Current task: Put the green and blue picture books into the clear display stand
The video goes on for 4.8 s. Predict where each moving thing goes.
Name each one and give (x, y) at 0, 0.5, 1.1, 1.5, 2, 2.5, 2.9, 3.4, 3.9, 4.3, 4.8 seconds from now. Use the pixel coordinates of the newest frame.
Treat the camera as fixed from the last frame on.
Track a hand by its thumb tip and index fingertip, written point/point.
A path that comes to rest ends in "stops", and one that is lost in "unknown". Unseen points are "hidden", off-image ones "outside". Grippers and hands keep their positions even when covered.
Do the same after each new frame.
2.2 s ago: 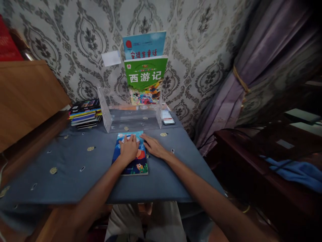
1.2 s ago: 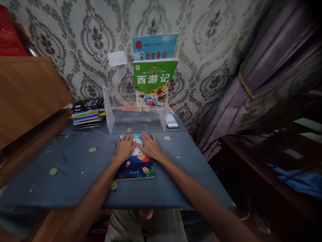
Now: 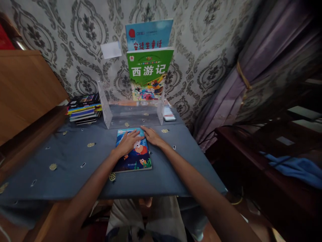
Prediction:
left hand: (133, 142)/(144, 137) (133, 153)/(147, 150) (143, 170)/(150, 166) (143, 170)/(150, 166) (143, 170)/(145, 164) (143, 170)/(145, 163) (140, 167)/(144, 162) (139, 167)/(144, 163) (140, 174)/(146, 164) (121, 179)/(126, 168) (116, 178)/(123, 168)
right hand: (144, 133)/(139, 127) (140, 135)/(139, 126) (140, 136)/(138, 129) (141, 145)/(139, 137) (147, 162)/(140, 151) (149, 163)/(141, 156) (150, 162)/(143, 160) (154, 162)/(145, 163) (157, 169)/(145, 168) stops

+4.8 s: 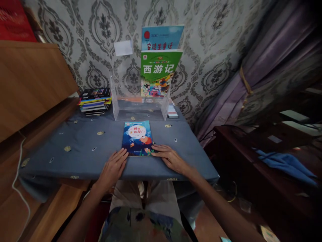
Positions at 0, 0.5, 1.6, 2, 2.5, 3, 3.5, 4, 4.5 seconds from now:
blue picture book with a carp on the cover: (137, 138) (137, 138) (137, 138) (137, 138) (138, 139) (138, 139) (140, 136) (143, 108) (140, 146)
left hand: (125, 161)/(130, 153) (126, 156)/(129, 153) (127, 130)/(128, 125) (128, 130)/(128, 125) (128, 130)/(128, 125) (126, 127)/(127, 123) (131, 123)/(131, 122) (129, 107)/(131, 102) (122, 153)/(133, 152)
right hand: (161, 156)/(150, 154) (161, 158)/(150, 157) (161, 157)/(150, 156) (144, 145)/(139, 142) (142, 129)/(142, 123) (143, 129)/(142, 124) (146, 125)/(146, 120) (158, 104)/(156, 98) (155, 158)/(149, 157)

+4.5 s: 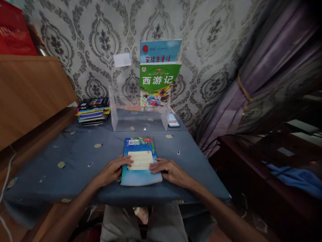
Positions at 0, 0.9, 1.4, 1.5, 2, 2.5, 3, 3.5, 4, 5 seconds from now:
blue picture book with a carp on the cover: (140, 160) (141, 160) (140, 160) (140, 160) (141, 160) (142, 160) (142, 159) (141, 158) (140, 151) (140, 148)
left hand: (121, 168)/(132, 167) (132, 148)/(133, 141) (134, 148)/(136, 141) (138, 148)/(140, 140) (147, 148)/(153, 143) (149, 164)/(158, 160) (155, 191)/(161, 178) (155, 185)/(159, 175) (152, 172)/(155, 164) (151, 162)/(152, 161)
right hand: (157, 174)/(150, 173) (142, 145)/(141, 137) (150, 136)/(147, 131) (151, 134)/(148, 130) (150, 134)/(146, 131) (149, 135)/(145, 133) (149, 136)/(145, 135) (148, 140)/(144, 137) (149, 140)/(144, 136) (156, 147)/(150, 152)

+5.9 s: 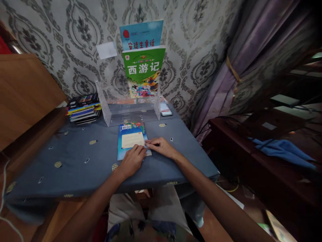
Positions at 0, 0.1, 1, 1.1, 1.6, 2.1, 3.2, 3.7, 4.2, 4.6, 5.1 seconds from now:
blue picture book with a carp on the cover: (133, 140) (133, 140) (132, 147) (132, 147) (129, 144) stops
left hand: (145, 155)/(147, 153) (145, 156)/(147, 152) (124, 157)/(125, 149) (123, 152)/(124, 146) (145, 154)/(144, 142) (149, 152)/(147, 148) (146, 148)/(146, 148) (148, 152)/(147, 150) (147, 148)/(150, 143) (148, 137)/(148, 132) (128, 138)/(129, 132)
right hand: (146, 145)/(146, 150) (146, 149)/(147, 151) (138, 169)/(135, 164) (128, 178)/(126, 171) (117, 182)/(113, 173) (154, 135)/(148, 134) (153, 137)/(148, 146) (149, 145)/(146, 150) (152, 156)/(147, 149) stops

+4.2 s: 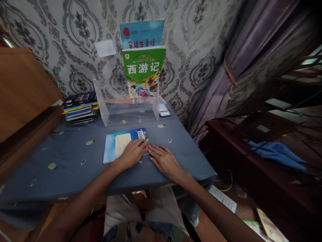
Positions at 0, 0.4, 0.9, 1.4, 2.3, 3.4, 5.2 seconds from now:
blue picture book with a carp on the cover: (127, 145) (126, 145) (127, 145) (126, 145) (126, 145) (134, 189) (144, 121)
left hand: (146, 149)/(148, 144) (146, 137)/(147, 132) (126, 139)/(128, 132) (120, 139)/(122, 133) (120, 139)/(121, 133) (102, 197)/(115, 183) unknown
right hand: (151, 157)/(145, 150) (151, 158)/(145, 151) (151, 158)/(145, 150) (134, 145)/(134, 139) (134, 157)/(135, 145) (154, 195)/(144, 186) (157, 120)/(154, 116)

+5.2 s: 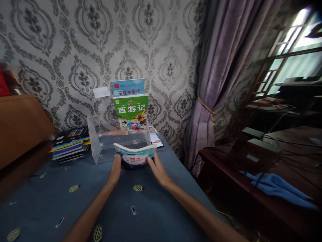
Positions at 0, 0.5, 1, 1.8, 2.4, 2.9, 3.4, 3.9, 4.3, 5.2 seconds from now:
blue picture book with a carp on the cover: (135, 158) (134, 156) (130, 111) (131, 108) (129, 100) (132, 106) (133, 110) stops
right hand: (148, 157)/(145, 151) (145, 149)/(142, 143) (143, 107)/(140, 105) (141, 106)/(139, 105) unknown

